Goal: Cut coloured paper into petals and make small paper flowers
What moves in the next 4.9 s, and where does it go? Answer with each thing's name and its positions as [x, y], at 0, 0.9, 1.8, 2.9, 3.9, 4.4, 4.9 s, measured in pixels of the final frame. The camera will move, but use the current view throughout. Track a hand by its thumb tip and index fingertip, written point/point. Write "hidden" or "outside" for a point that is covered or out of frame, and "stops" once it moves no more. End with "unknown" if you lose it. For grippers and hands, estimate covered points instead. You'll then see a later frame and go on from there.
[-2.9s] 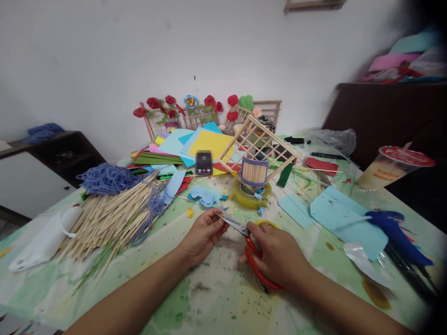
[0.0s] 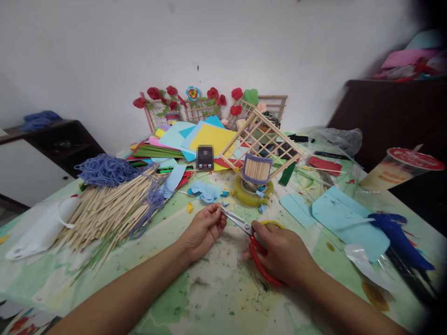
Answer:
scissors with red and yellow handles: [253, 234] [252, 235] [256, 232] [282, 221] stops
small yellow paper petal: [219, 208] [219, 208] [221, 209] hidden [184, 204] stops
rectangular piece of yellow paper: hidden hidden hidden [210, 218] [246, 244] [250, 243] [251, 239]
left hand: [222, 211]/[219, 208] [223, 212]/[222, 208] [221, 207]/[219, 205] [205, 224]/[211, 214] [242, 252]/[245, 239] [245, 250]/[248, 255] [243, 238]/[242, 243]
right hand: [250, 249]/[251, 228] [251, 249]/[251, 230] [255, 241]/[254, 228] [287, 220]/[279, 212] [257, 248]/[257, 256] [256, 251]/[262, 258] [259, 240]/[262, 247]

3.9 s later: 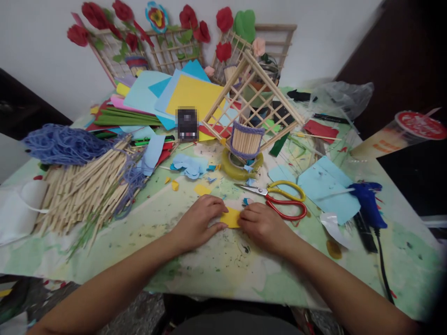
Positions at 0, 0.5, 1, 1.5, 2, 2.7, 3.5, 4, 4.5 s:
left hand: [227, 226]/[230, 214] [230, 223]/[233, 226] [229, 212]/[229, 215] [228, 211]/[227, 213] [229, 212]/[229, 204] [234, 218]/[235, 220] [237, 221]/[231, 228] [237, 221]/[227, 230] [236, 216]/[223, 227]
right hand: [241, 221]/[241, 227] [240, 222]/[246, 227] [244, 212]/[247, 217] [241, 207]/[246, 209] [242, 210]/[246, 214] [237, 218]/[235, 222] [240, 217]/[236, 222] [237, 219]/[246, 233] [241, 216]/[245, 230]

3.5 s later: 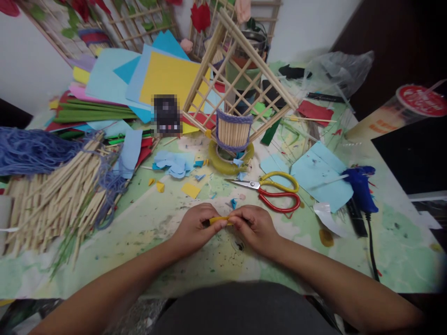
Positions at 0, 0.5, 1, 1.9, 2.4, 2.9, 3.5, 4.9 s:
rectangular piece of yellow paper: [221, 220] [223, 219] [225, 217] [202, 197] [226, 219] [224, 220] [225, 216] [224, 214]
left hand: [228, 222]/[223, 228] [227, 222]/[218, 231] [226, 218]/[214, 229] [202, 199]/[193, 215] [220, 215]/[207, 227] [215, 208]/[204, 223] [216, 230]/[224, 222] [218, 235]/[225, 226]
right hand: [231, 218]/[227, 223] [227, 221]/[238, 233] [230, 219]/[237, 230] [263, 197]/[270, 215] [233, 219]/[246, 232] [229, 234]/[227, 215] [226, 222]/[233, 223] [229, 208]/[233, 211]

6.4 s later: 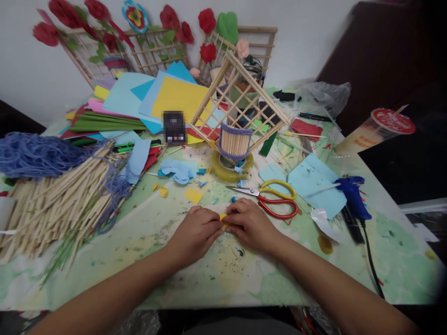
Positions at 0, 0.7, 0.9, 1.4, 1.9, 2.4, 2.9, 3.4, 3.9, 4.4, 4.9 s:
left hand: [221, 230]/[224, 228] [221, 230]/[221, 227] [219, 227]/[220, 222] [217, 231]/[219, 225] [219, 237]/[220, 227] [217, 237]/[220, 230] [215, 224]/[220, 218] [214, 231]/[221, 228] [214, 235]/[219, 230] [216, 235]/[219, 232] [216, 241]/[225, 230]
right hand: [226, 228]/[222, 225] [226, 224]/[222, 223] [226, 226]/[221, 222] [226, 219]/[223, 223] [224, 216]/[227, 219] [225, 215]/[226, 216] [226, 215]/[228, 218] [224, 224]/[228, 227] [224, 221]/[229, 224] stops

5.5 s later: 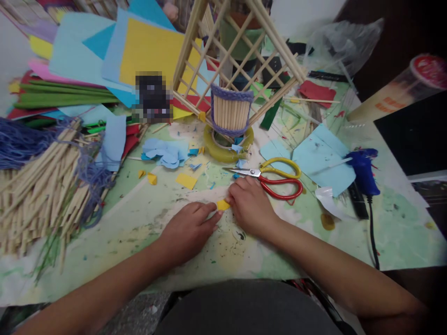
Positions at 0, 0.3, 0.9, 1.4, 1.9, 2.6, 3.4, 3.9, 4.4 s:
rectangular piece of yellow paper: [223, 206] [223, 206] [221, 207] [220, 205] [219, 207] [219, 209] [220, 205] [232, 196] [216, 185]
left hand: [214, 225]/[221, 215] [215, 226]/[223, 215] [214, 211]/[216, 208] [214, 214]/[214, 211] [215, 228]/[214, 212] [212, 225]/[217, 213] [218, 216]/[218, 212] [227, 201]/[228, 204] [214, 189]/[213, 189]
right hand: [229, 195]/[232, 198] [229, 198]/[229, 201] [227, 207]/[228, 209] [224, 207]/[222, 211] [219, 208]/[225, 208] [224, 205]/[224, 207] [226, 205]/[220, 205] [232, 198]/[236, 203] [246, 188]/[247, 190]

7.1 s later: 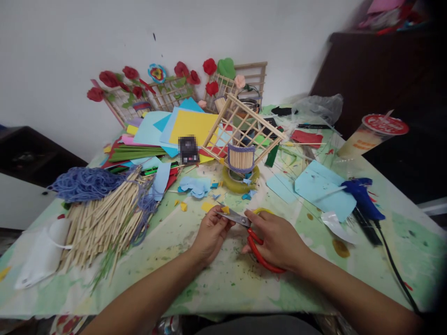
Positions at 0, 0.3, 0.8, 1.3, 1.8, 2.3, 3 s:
left hand: [228, 216]/[224, 211] [228, 215]/[224, 212] [230, 216]/[227, 214] [231, 215]/[228, 214] [228, 218]/[225, 216] [230, 219]/[226, 218] [226, 206]/[223, 207]
right hand: [246, 243]/[245, 214] [246, 244]/[245, 216] [247, 244]/[246, 217] [249, 242]/[248, 221] [248, 244]/[247, 225] [250, 244]/[249, 228] [252, 237]/[251, 216]

